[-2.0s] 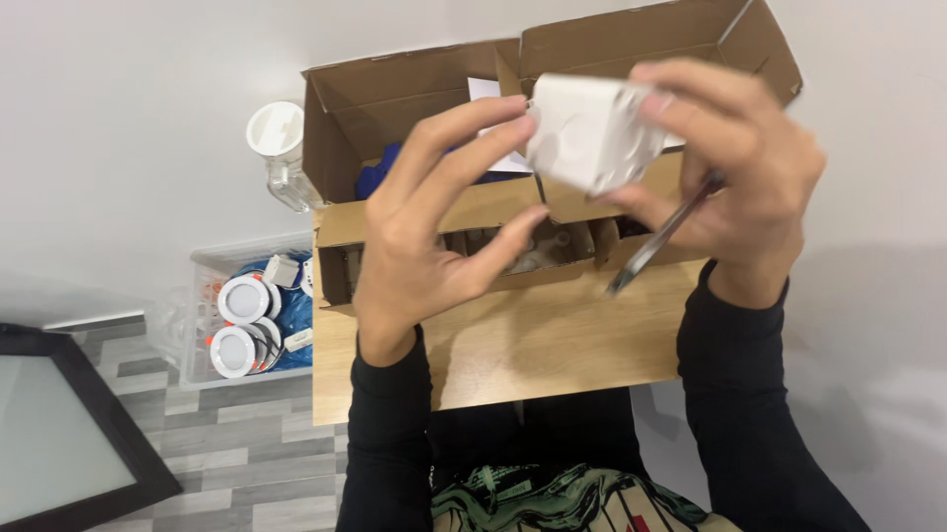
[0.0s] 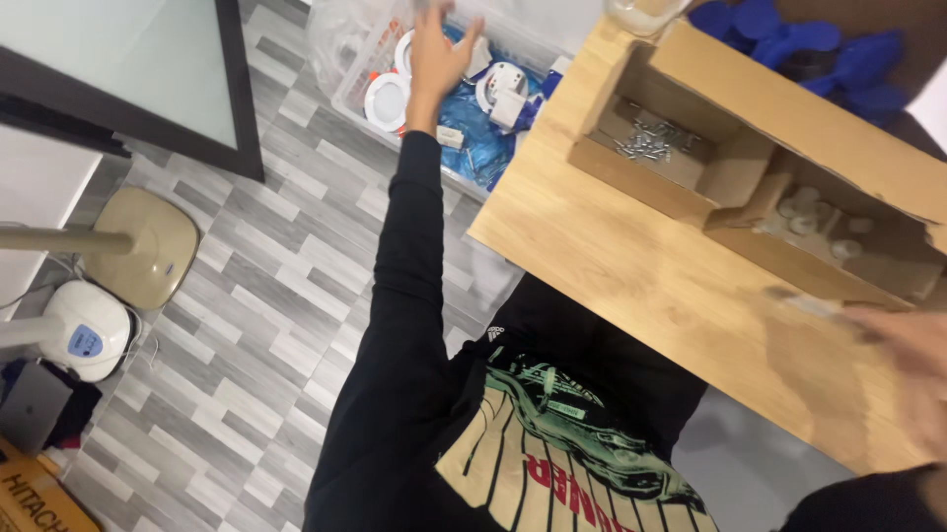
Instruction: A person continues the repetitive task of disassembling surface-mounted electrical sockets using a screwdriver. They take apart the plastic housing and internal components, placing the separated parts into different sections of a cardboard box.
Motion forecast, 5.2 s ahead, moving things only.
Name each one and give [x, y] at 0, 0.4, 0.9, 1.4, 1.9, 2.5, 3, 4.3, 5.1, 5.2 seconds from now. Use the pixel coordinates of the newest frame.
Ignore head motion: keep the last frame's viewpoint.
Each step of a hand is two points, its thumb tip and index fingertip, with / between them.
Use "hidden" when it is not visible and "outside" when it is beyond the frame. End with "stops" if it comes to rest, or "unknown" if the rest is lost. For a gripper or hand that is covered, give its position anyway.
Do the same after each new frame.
orange-handled screwdriver: hidden [824, 347] [859, 368] [868, 352] [889, 370] stops
white socket with blue lid: [513, 109] [513, 109] [517, 94] [433, 77] [722, 342] [744, 338] [753, 327] [765, 324] [736, 325] [734, 328]
white plastic threaded cap: hidden hidden hidden hidden [691, 302] [697, 311] [714, 315] [726, 304] [813, 234] [813, 234]

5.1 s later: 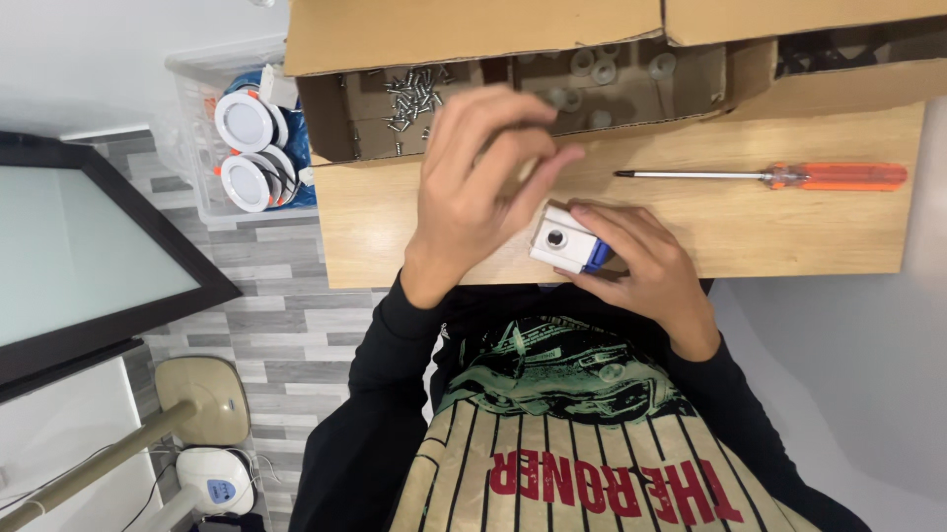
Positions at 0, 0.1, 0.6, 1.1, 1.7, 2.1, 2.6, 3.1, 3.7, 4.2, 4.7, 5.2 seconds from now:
orange-handled screwdriver: [764, 176] [764, 176] [764, 176] [770, 193] [731, 248] [728, 248] [721, 247] [717, 251] [715, 253] [720, 248] [718, 254] [712, 254]
white socket with blue lid: [570, 244] [573, 246] [573, 242] [545, 210] stops
left hand: [579, 160]/[549, 148] [583, 193]/[565, 185] [601, 273]/[597, 235] [577, 238]/[563, 193] [572, 237]/[562, 190] [575, 237]/[562, 189] [574, 236]/[562, 189] [574, 236]/[563, 189] [574, 235]/[561, 188] [575, 236]/[563, 189] [557, 230]/[564, 188] [554, 228]/[565, 187]
right hand: [562, 265]/[579, 210] [561, 269]/[580, 210] [796, 200]/[846, 154] [830, 217]/[860, 200] [827, 254]/[832, 240] [822, 251]/[816, 241] [779, 267]/[811, 251] [780, 259]/[785, 243] [791, 239]/[770, 244] [766, 273]/[797, 253] [775, 259]/[786, 245] [800, 231]/[780, 230]

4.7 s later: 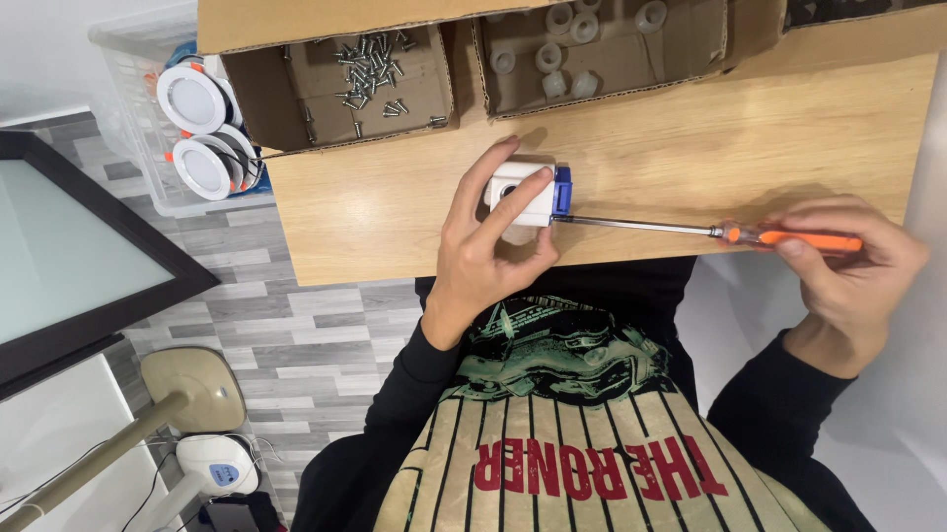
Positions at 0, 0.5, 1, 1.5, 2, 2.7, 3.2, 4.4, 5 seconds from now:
orange-handled screwdriver: [715, 231] [709, 230] [717, 224] [717, 227] [714, 230] [717, 232] [725, 228] [718, 235] [735, 235]
left hand: [541, 216]/[547, 171] [538, 215]/[548, 170] [539, 218]/[548, 173] [543, 217]/[547, 171] [546, 216]/[547, 170] [551, 215]/[549, 171] [551, 215]/[549, 170] [551, 215]/[548, 170] [570, 227]/[567, 218]
right hand: [777, 234]/[788, 218] [805, 203]/[782, 201] [770, 243]/[800, 216] [771, 244]/[807, 218] [789, 215]/[792, 205] [789, 220]/[792, 210] [785, 257]/[819, 235] [785, 240]/[795, 224] [798, 264]/[823, 250]

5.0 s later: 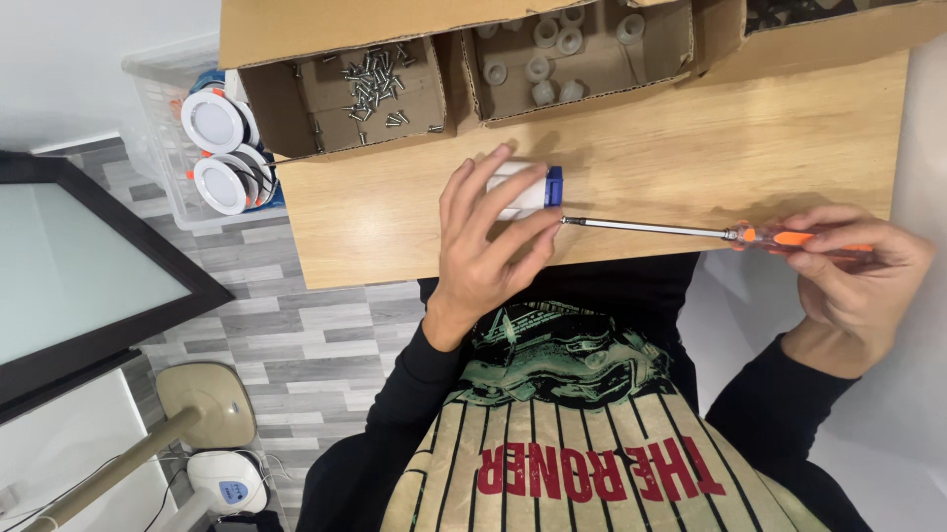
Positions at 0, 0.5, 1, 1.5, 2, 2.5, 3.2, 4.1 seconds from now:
orange-handled screwdriver: [725, 233] [751, 206] [761, 214] [747, 216] [724, 220] [716, 222] [708, 226] [705, 228]
small silver screw: [559, 220] [408, 111] hidden hidden hidden hidden hidden hidden
left hand: [560, 223]/[556, 214] [405, 115]/[398, 122] [552, 236]/[525, 165] [552, 232]/[541, 187] [562, 241]/[550, 206] stops
right hand: [788, 259]/[811, 245] [827, 242]/[849, 221] [872, 217]/[869, 211] [862, 215]/[855, 209] [829, 218]/[826, 212] [815, 214]/[809, 208] [762, 251]/[788, 220] [795, 225]/[772, 195]

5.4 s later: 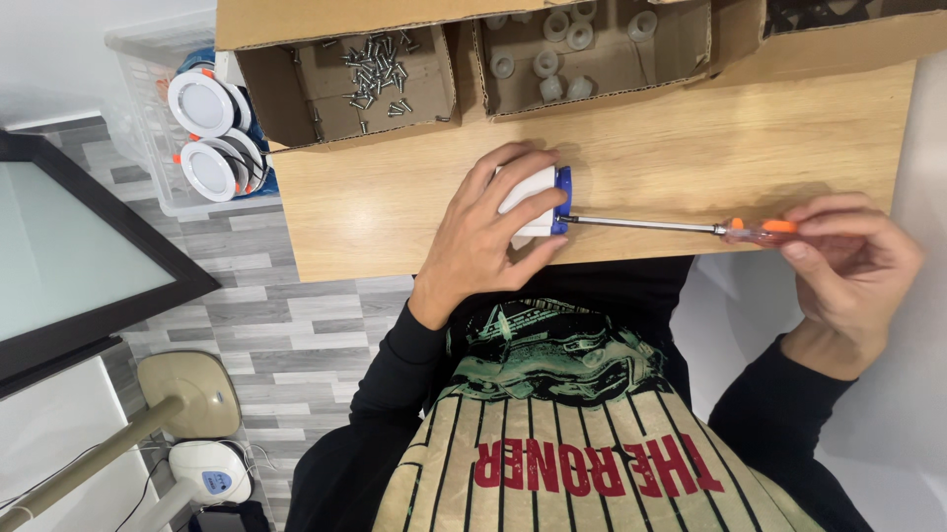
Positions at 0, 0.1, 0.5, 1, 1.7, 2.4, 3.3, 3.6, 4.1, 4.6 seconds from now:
orange-handled screwdriver: [718, 229] [719, 226] [714, 236] [721, 229] [723, 230] [721, 231] [732, 240] [749, 240] [758, 230] [764, 211]
left hand: [567, 232]/[562, 197] [559, 229]/[562, 197] [556, 221]/[563, 198] [557, 224]/[563, 197] [559, 223]/[562, 197] [557, 215]/[562, 199] [574, 225]/[570, 212] [542, 212]/[539, 205] [436, 114]/[407, 139] [583, 235]/[548, 161]
right hand: [783, 244]/[805, 229] [781, 247]/[808, 228] [779, 228]/[774, 221] [769, 257]/[804, 214] [767, 255]/[806, 229] [767, 253]/[802, 232] [796, 264]/[810, 245] [818, 266]/[833, 251] [820, 265]/[838, 249] [866, 248]/[872, 220]

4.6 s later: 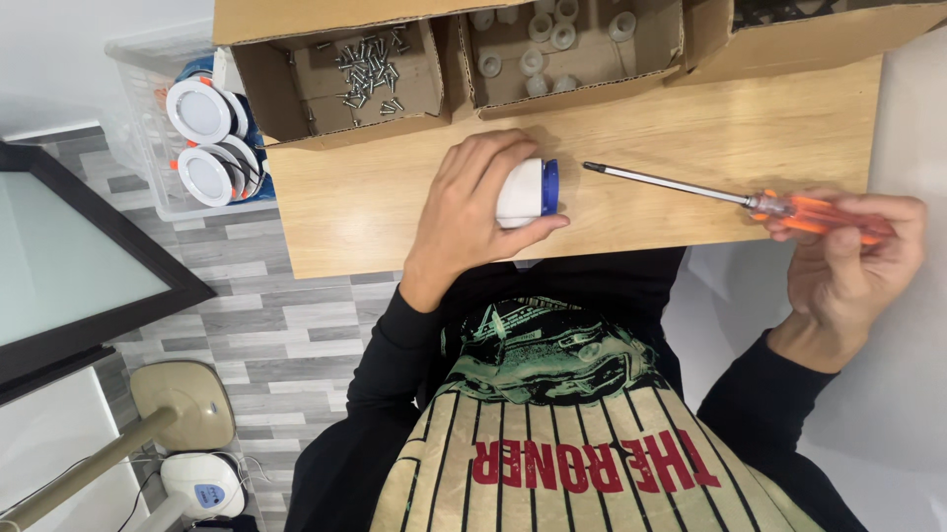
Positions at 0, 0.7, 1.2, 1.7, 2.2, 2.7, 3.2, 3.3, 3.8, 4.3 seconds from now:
orange-handled screwdriver: [744, 201] [733, 220] [722, 227] [715, 230] [710, 230] [701, 236] [706, 228] stops
left hand: [568, 224]/[533, 152] [568, 227]/[542, 193] [569, 230]/[552, 197] [567, 227]/[559, 196] [559, 222]/[562, 195] [557, 223]/[565, 195] stops
right hand: [842, 233]/[847, 208] [849, 227]/[841, 214] [825, 237]/[823, 219] [812, 228]/[797, 217] [775, 251]/[799, 231] [774, 233]/[769, 216] [765, 244]/[774, 213] [783, 224]/[762, 208] [760, 253]/[796, 231] [776, 218]/[772, 208]

